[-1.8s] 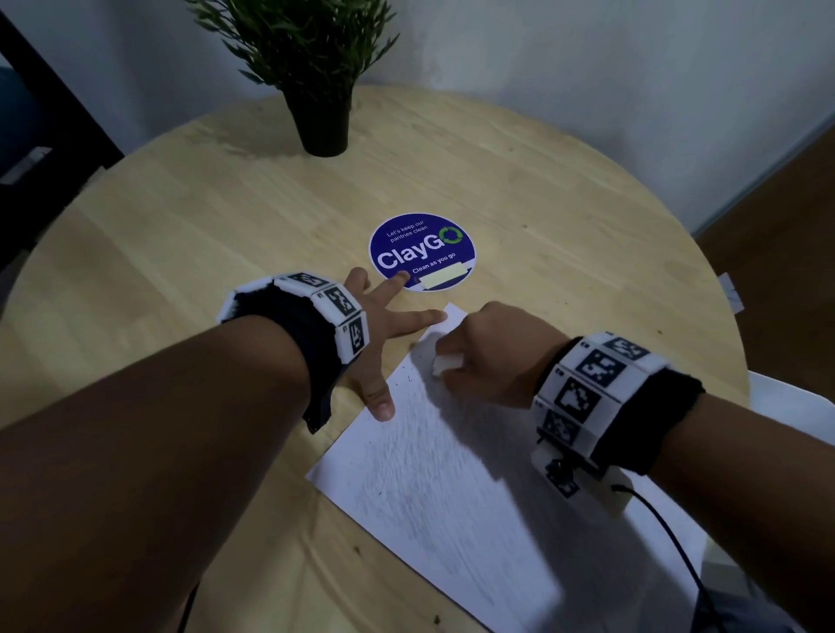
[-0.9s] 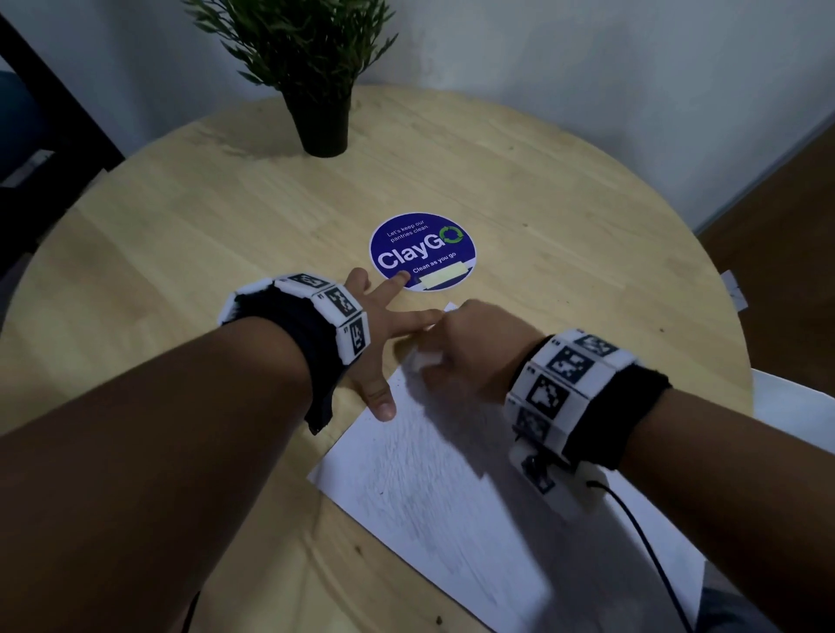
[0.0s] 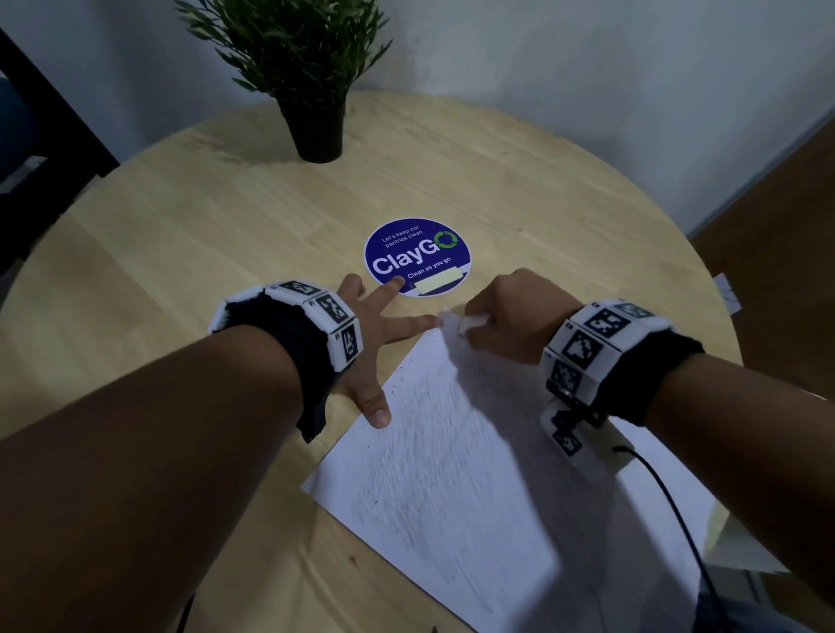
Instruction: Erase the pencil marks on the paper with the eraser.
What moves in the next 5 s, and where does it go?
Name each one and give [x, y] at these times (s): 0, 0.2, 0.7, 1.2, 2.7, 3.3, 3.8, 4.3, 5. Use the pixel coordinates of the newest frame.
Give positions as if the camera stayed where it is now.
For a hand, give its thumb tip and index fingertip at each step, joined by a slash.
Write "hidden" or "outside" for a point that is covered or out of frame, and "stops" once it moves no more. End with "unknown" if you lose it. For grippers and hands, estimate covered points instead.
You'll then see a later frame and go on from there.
small white eraser: [474, 322] [487, 323] [470, 331] [453, 345] [466, 338] [464, 335] [472, 321] [469, 322] [442, 351]
left hand: [380, 426]/[437, 315] [381, 427]/[436, 316] [380, 427]/[437, 315] [380, 427]/[435, 315] [415, 358]/[435, 316] [411, 358]/[440, 309] [410, 352]/[442, 306] stops
right hand: [465, 326]/[488, 336] [478, 328]/[493, 334] [459, 334]/[486, 341] [443, 352]/[464, 357] [466, 336]/[469, 343] [454, 337]/[446, 347] [455, 319]/[477, 334] [456, 320]/[472, 331] [432, 353]/[441, 353]

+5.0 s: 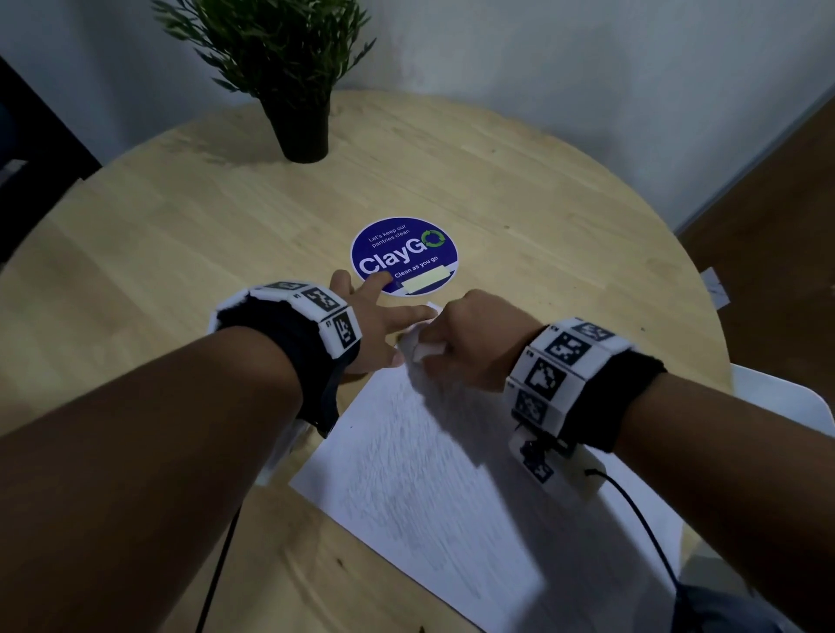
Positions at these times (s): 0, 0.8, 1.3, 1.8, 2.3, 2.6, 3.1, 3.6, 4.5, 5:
small white eraser: [429, 350] [481, 336] [459, 393] [403, 464] [362, 476] [350, 490] [336, 479] [350, 490] [368, 471] [353, 482]
left hand: [400, 348]/[427, 302] [327, 458]/[370, 367] [316, 481]/[379, 384] [314, 489]/[380, 386] [308, 473]/[380, 387] [301, 476]/[378, 388] [300, 478]/[368, 389] [305, 474]/[378, 383] stops
right hand: [419, 352]/[428, 352] [474, 332]/[466, 333] [445, 404]/[433, 389] [381, 467]/[378, 471] [345, 481]/[334, 483] [336, 489]/[334, 490] [323, 485]/[309, 471] [328, 493]/[340, 490] [342, 475]/[356, 474] [334, 486]/[338, 476]

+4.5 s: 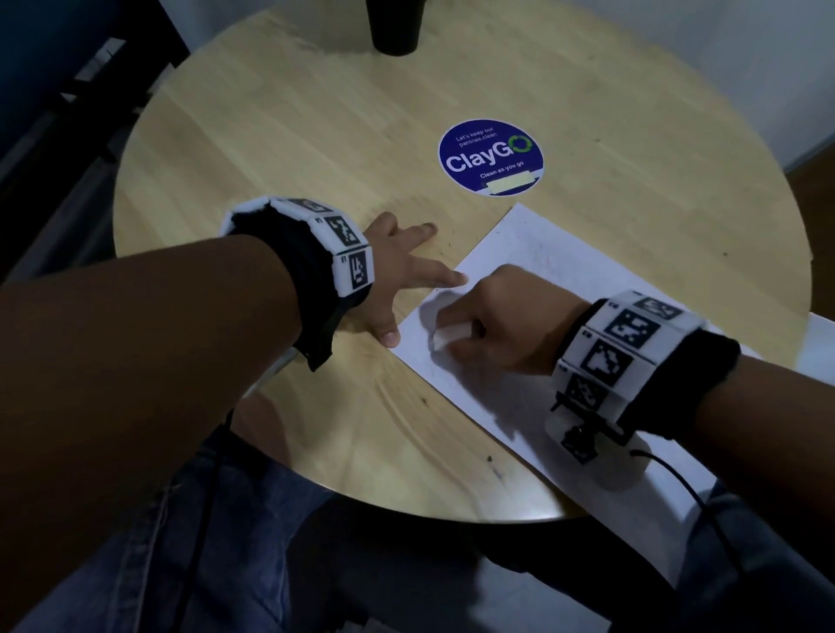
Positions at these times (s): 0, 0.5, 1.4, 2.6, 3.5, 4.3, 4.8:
small white eraser: [454, 333] [440, 341] [442, 319] [473, 302] [469, 317] [454, 311] [477, 299]
right hand: [434, 330]/[440, 338] [426, 339]/[424, 337] [426, 324]/[417, 318] [459, 305]/[456, 306] [455, 315]/[474, 321] [438, 313]/[440, 303] [460, 300]/[462, 304]

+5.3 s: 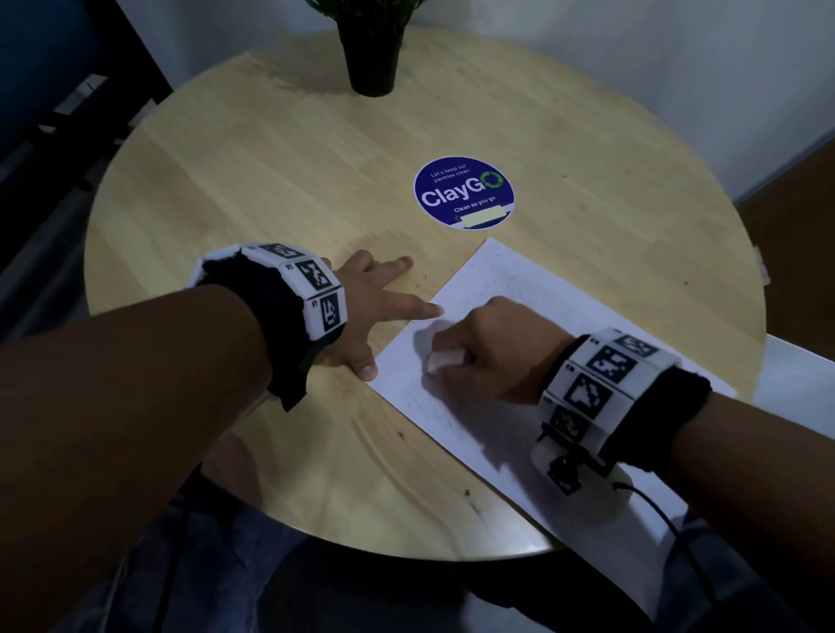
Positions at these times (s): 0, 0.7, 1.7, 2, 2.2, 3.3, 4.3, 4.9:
small white eraser: [446, 359] [471, 316] [447, 336] [469, 309] [444, 343] [459, 320] [484, 296] [489, 294]
white paper sheet with pencil marks: [549, 401] [549, 401] [545, 419] [538, 422] stops
left hand: [367, 371]/[437, 303] [366, 373]/[436, 304] [417, 358]/[421, 309] [412, 372]/[436, 299] [409, 375]/[437, 300] [408, 379]/[431, 298] [408, 377]/[434, 298] [416, 365]/[449, 301]
right hand: [429, 357]/[434, 358] [457, 317]/[464, 327] [429, 338]/[429, 342] [462, 304]/[455, 317] [431, 343]/[429, 343] [448, 318]/[459, 326] [477, 297]/[488, 302] [485, 292]/[500, 304]

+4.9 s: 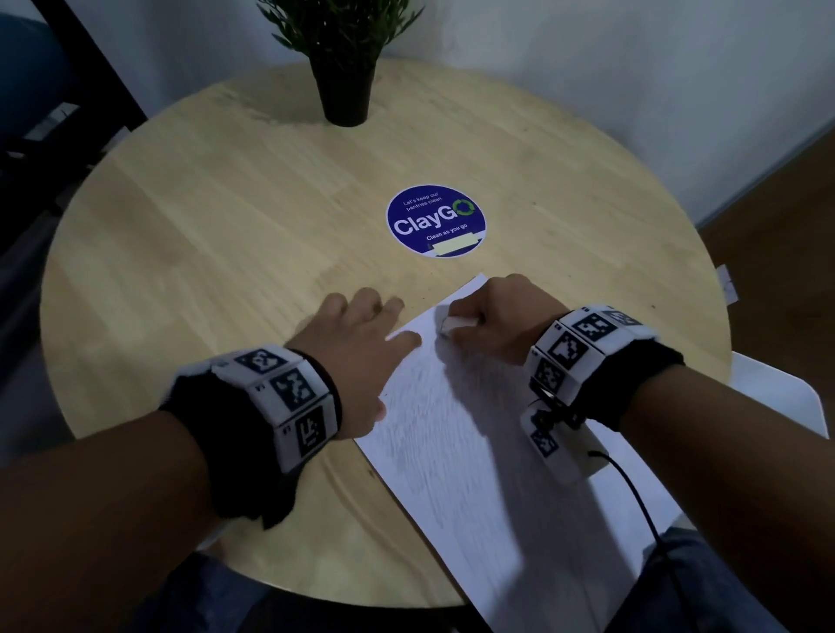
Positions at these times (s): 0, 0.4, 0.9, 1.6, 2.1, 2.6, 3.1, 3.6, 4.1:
small white eraser: [461, 324] [472, 318] [443, 328] [437, 340] [468, 318] [440, 347] [453, 329] [479, 313] [482, 312]
left hand: [388, 398]/[421, 331] [382, 399]/[444, 366] [378, 400]/[435, 373] [377, 400]/[436, 374] [381, 412]/[414, 312] [372, 416]/[419, 311] [374, 420]/[419, 311] [403, 405]/[420, 315] [407, 337]/[452, 288]
right hand: [457, 321]/[472, 333] [464, 321]/[478, 334] [429, 334]/[443, 344] [430, 345]/[438, 354] [454, 315]/[452, 325] [429, 348]/[429, 353] [446, 330]/[456, 342] [462, 310]/[467, 324] [469, 316]/[457, 320]

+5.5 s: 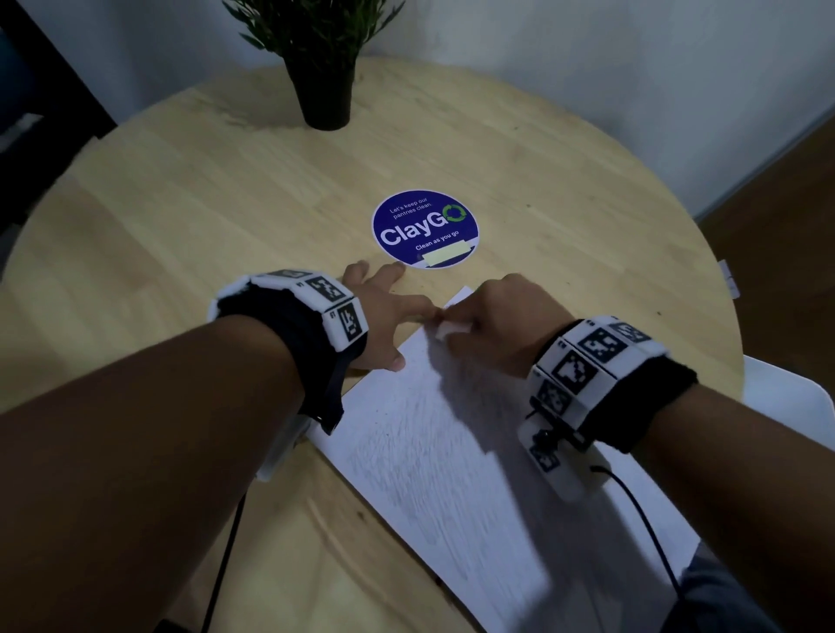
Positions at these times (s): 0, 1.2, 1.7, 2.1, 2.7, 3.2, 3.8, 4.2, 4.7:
small white eraser: [454, 329] [440, 348] [450, 331] [451, 352] [474, 333] [464, 336] [480, 295] [449, 343] [421, 358]
right hand: [437, 328]/[436, 328] [427, 347]/[426, 342] [437, 333]/[434, 330] [439, 354]/[447, 356] [462, 334]/[483, 344] [452, 339]/[466, 344] [470, 301]/[494, 312] [440, 343]/[446, 343] [412, 353]/[417, 338]

